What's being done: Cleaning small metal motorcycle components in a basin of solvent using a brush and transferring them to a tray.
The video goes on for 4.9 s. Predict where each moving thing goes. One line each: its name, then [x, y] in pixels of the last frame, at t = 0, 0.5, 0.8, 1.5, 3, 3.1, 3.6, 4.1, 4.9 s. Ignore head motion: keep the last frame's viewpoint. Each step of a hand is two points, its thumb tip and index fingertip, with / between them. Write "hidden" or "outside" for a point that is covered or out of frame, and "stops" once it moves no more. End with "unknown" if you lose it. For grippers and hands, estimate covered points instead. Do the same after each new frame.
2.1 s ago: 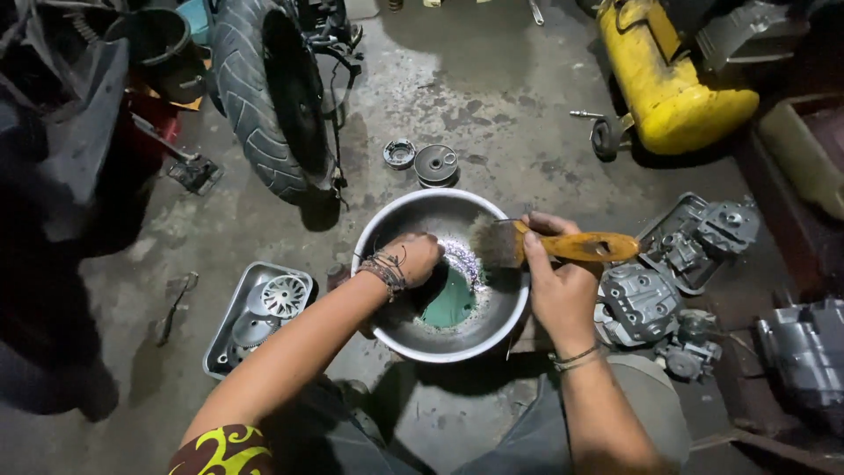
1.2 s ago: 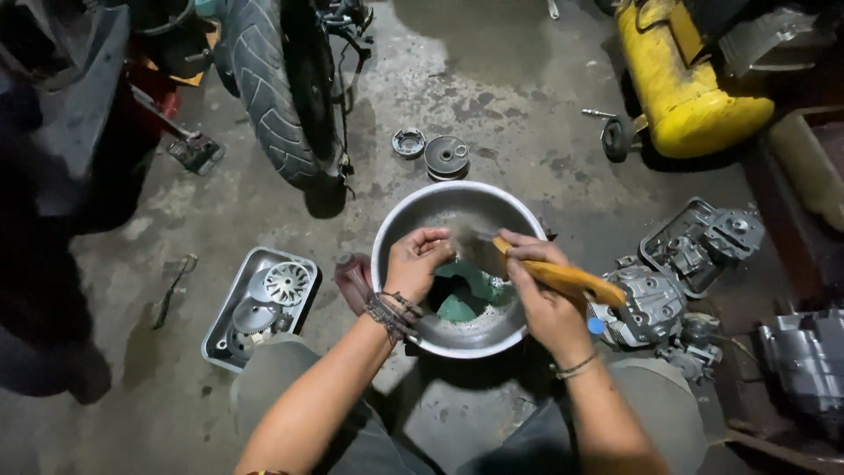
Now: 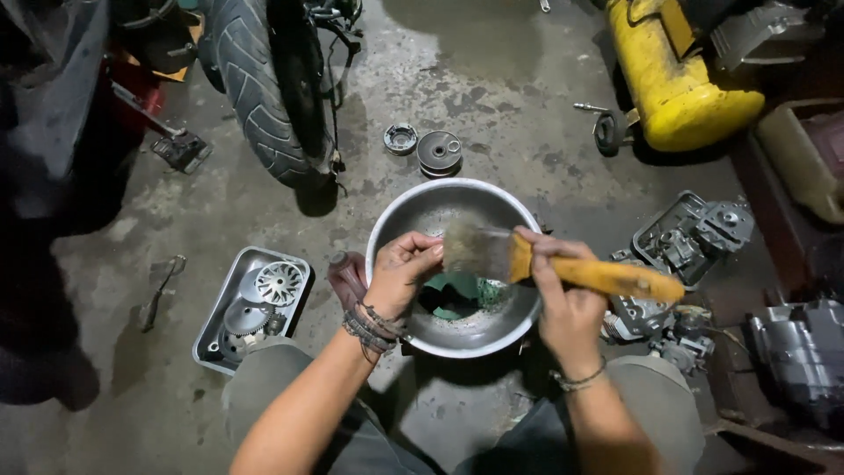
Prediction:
yellow-handled paintbrush: [551, 267] [568, 276] [561, 270] [534, 280] [550, 295] [530, 292] [580, 290] [603, 273] [554, 283]
left hand: [441, 249]/[440, 241] [453, 259]/[447, 230] [442, 262]/[441, 227] [443, 262]/[450, 232] [445, 257]/[440, 230] [434, 258]/[429, 229] [455, 271]/[430, 236] [453, 270]/[432, 223] [450, 260]/[445, 242]
right hand: [537, 253]/[536, 258] [551, 259]/[552, 264] [538, 256]/[540, 260] [512, 269]/[510, 267] [526, 283]/[533, 284] [499, 291]/[506, 290] [563, 280]/[565, 282] [588, 256]/[586, 260] [523, 269]/[531, 273]

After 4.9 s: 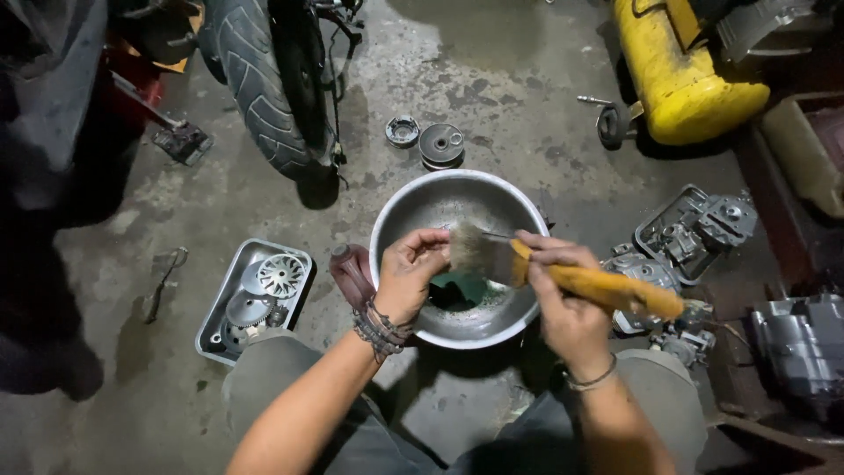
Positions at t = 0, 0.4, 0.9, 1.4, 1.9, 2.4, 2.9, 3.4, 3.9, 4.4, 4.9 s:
yellow-handled paintbrush: [557, 274] [585, 284] [564, 259] [567, 266] [517, 284] [508, 263] [298, 340] [318, 343] [389, 303] [572, 245] [614, 246]
small metal nut: [448, 248] [457, 255] [451, 267] [444, 260] [452, 244] [323, 320] [242, 368] [245, 371] hidden hidden hidden
left hand: [452, 252]/[448, 233] [449, 254]/[436, 226] [454, 266]/[447, 235] [459, 272]/[451, 238] [447, 265]/[456, 229] [345, 272]/[346, 231] [250, 377]/[239, 366] [247, 374]/[238, 362] [248, 261]/[252, 242] [482, 258]/[479, 252] [490, 250]/[494, 244]
right hand: [526, 260]/[534, 264] [560, 263]/[563, 268] [539, 245]/[544, 247] [539, 250]/[542, 252] [492, 278]/[494, 274] [498, 248]/[505, 224] [286, 339]/[289, 328] [306, 346]/[306, 336] [363, 300]/[362, 274] [554, 231]/[560, 219] [595, 228]/[599, 212]

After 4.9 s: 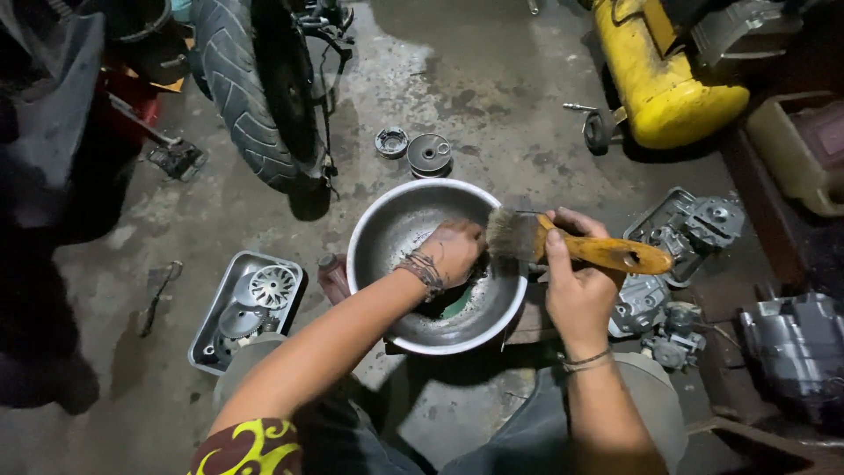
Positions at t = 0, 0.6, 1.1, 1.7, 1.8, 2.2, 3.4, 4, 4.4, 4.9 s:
yellow-handled paintbrush: [575, 247] [494, 281] [506, 278] [501, 276] [493, 286] [491, 285] [508, 291] [500, 279] [503, 274] [494, 279]
left hand: [471, 255]/[474, 249] [414, 253]/[413, 237] [415, 249]/[418, 234] [404, 253]/[402, 231] [405, 255]/[400, 231] [406, 251]/[412, 238] [409, 254]/[408, 240] [410, 259]/[412, 243] [420, 259]/[416, 250] [407, 253]/[410, 248]
right hand: [556, 230]/[560, 214] [472, 268]/[475, 268] [478, 271]/[482, 268] [476, 271]/[478, 270] [464, 280]/[467, 282] [464, 276]/[468, 277] [480, 278]/[483, 279] [473, 276]/[476, 273] [476, 269]/[478, 270] [473, 277]/[469, 278]

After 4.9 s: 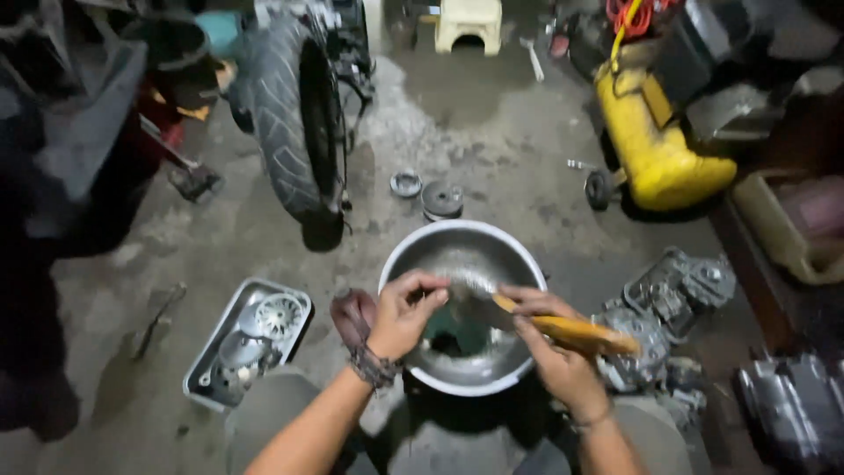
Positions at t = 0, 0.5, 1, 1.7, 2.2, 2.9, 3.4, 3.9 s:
yellow-handled paintbrush: [538, 321] [539, 314] [561, 316] [567, 311] [564, 315] [588, 309] [543, 317] [531, 329]
right hand: [518, 318]/[514, 318] [523, 310]/[518, 305] [546, 308]/[541, 304] [552, 299]/[555, 298] [539, 305]/[537, 301] [575, 300]/[580, 295] [525, 310]/[522, 308] [508, 325]/[506, 322]

